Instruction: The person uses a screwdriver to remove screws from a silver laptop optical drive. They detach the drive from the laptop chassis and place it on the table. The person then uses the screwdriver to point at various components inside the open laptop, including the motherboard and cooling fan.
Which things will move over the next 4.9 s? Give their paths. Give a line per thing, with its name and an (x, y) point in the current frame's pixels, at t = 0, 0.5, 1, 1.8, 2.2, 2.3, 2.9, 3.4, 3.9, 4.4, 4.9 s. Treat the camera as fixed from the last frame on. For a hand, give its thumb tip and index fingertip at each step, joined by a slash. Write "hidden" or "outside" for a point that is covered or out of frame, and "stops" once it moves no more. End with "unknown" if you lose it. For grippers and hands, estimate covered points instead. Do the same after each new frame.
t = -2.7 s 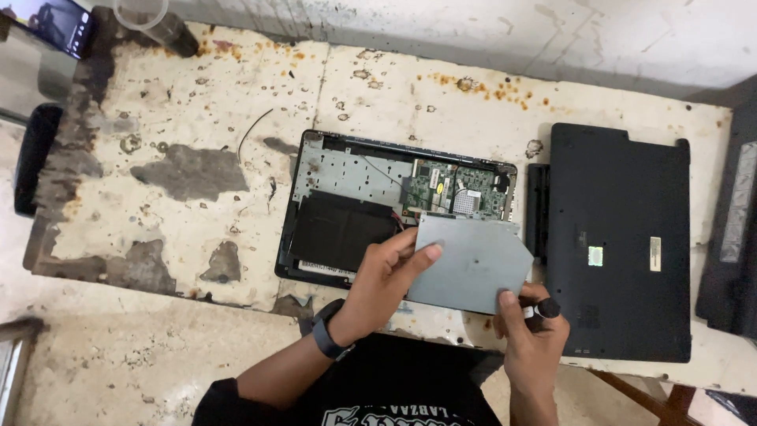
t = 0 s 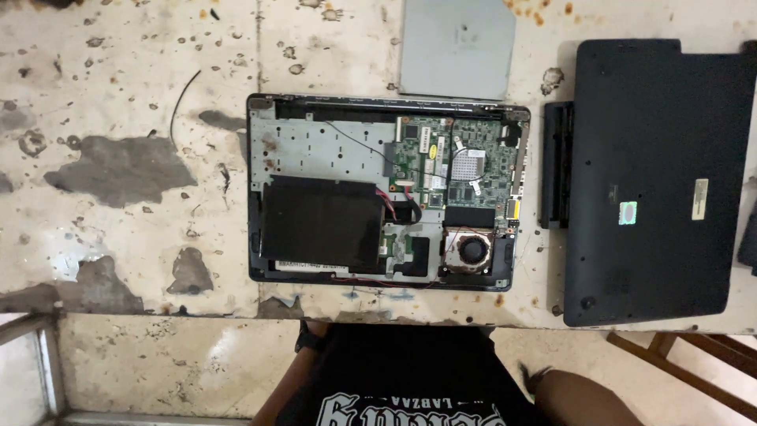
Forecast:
black and white screwdriver: hidden hidden outside (483, 341) (481, 332) (481, 330) (486, 321) (490, 324) (496, 333) (533, 379) (689, 314)
left hand: (312, 291)/(302, 279) (318, 292)/(293, 276) (306, 290)/(291, 279) (295, 288)/(293, 284) (295, 293)/(290, 281) (297, 294)/(292, 287) (294, 299)/(293, 296) (164, 351)/(176, 343) (148, 341)/(167, 332) (292, 229)/(277, 253) (331, 56)/(335, 73)

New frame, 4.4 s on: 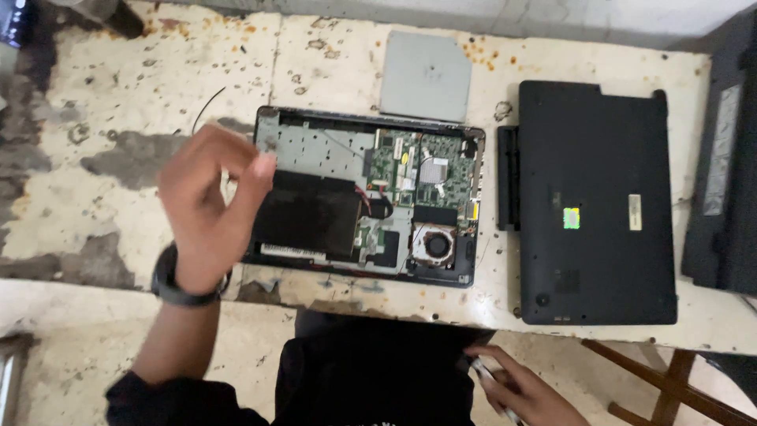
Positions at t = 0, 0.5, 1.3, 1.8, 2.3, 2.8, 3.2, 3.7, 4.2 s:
black and white screwdriver: (494, 387) (593, 274) (452, 161) (456, 159) (448, 163) (435, 162) (450, 167) (442, 174) (443, 171)
left hand: (264, 153)/(252, 180) (318, 73)/(321, 88) (317, 78)/(321, 94) (313, 74)/(320, 94) (306, 68)/(319, 93) stops
right hand: (485, 376)/(467, 351) (586, 287)/(647, 245) (452, 170)/(469, 153) (452, 165)/(474, 147) (446, 173)/(463, 152) (428, 171)/(451, 150) (441, 176)/(463, 160) (444, 180)/(458, 163) (445, 180)/(458, 164)

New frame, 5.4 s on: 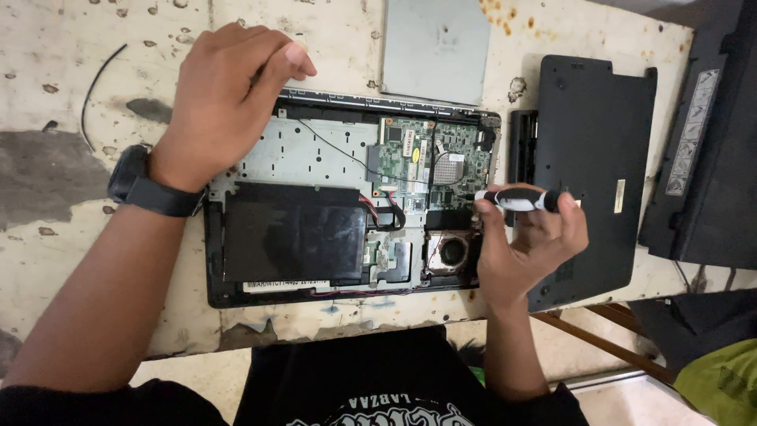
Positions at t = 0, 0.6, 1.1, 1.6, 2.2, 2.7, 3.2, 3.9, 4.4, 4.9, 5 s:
black and white screwdriver: (513, 199) (508, 208) (504, 214) (524, 212) (512, 208) (507, 206) (514, 205) (505, 208) (534, 210) (538, 249) (532, 252)
left hand: (294, 49)/(308, 78) (296, 49)/(310, 76) (303, 58)/(314, 82) (304, 57)/(315, 82) (306, 46)/(318, 76) (301, 48)/(314, 76) (316, 55)/(335, 76) (314, 50)/(326, 68) (317, 68)/(330, 78) (444, 296)/(462, 251) (443, 296)/(454, 262)
right hand: (489, 200)/(560, 200) (484, 205)/(548, 215) (481, 209)/(541, 220) (496, 213)/(573, 212) (482, 208)/(567, 207) (484, 215)/(555, 199) (491, 215)/(561, 192) (479, 214)/(549, 209) (505, 217)/(586, 204) (506, 252)/(617, 246) (496, 253)/(611, 251)

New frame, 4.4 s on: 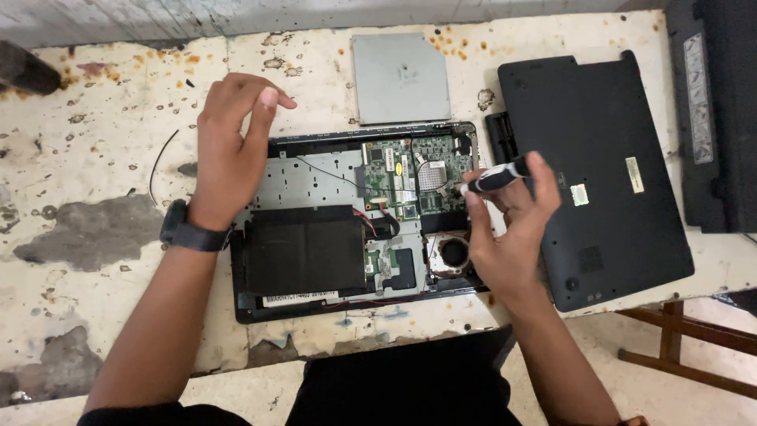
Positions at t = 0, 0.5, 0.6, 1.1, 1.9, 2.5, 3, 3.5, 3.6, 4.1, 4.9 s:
black and white screwdriver: (493, 179) (499, 210) (490, 212) (524, 246) (532, 253) (520, 263) (525, 264) (531, 263) (534, 263) (539, 233) (453, 97)
left hand: (271, 95)/(294, 108) (400, 255)/(419, 219) (398, 255)/(415, 232) (309, 156)/(311, 152) (274, 100)/(282, 94) (272, 95)/(275, 85) (265, 90)/(265, 81) (272, 93)/(274, 85) (261, 86)/(266, 77) (276, 91)/(276, 88) (271, 89)/(273, 87)
right hand: (474, 195)/(532, 158) (474, 222)/(567, 186) (463, 224)/(557, 189) (500, 244)/(590, 247) (509, 254)/(586, 253) (495, 269)/(575, 258) (498, 267)/(568, 253) (501, 272)/(576, 265) (505, 267)/(583, 265) (513, 238)/(596, 235) (437, 114)/(482, 62)

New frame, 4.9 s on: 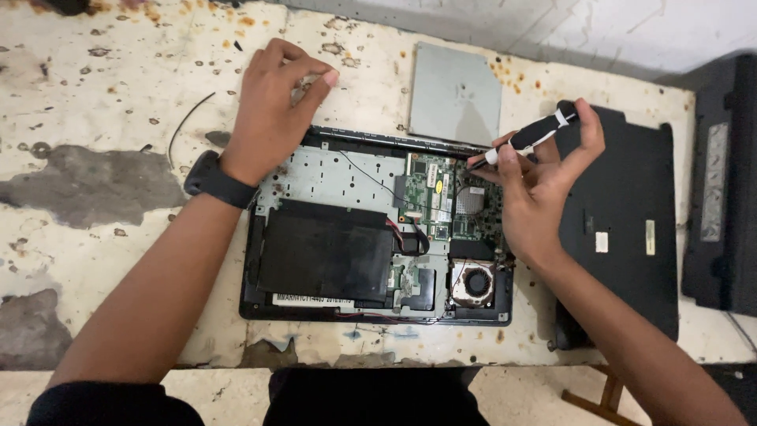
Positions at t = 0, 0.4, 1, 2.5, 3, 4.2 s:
black and white screwdriver: (529, 135) (526, 136) (499, 160) (498, 151) stops
right hand: (505, 148)/(573, 110) (503, 149)/(565, 112) (481, 169)/(537, 139) (474, 166)/(536, 132) (480, 165)/(537, 136) (480, 172)/(539, 138)

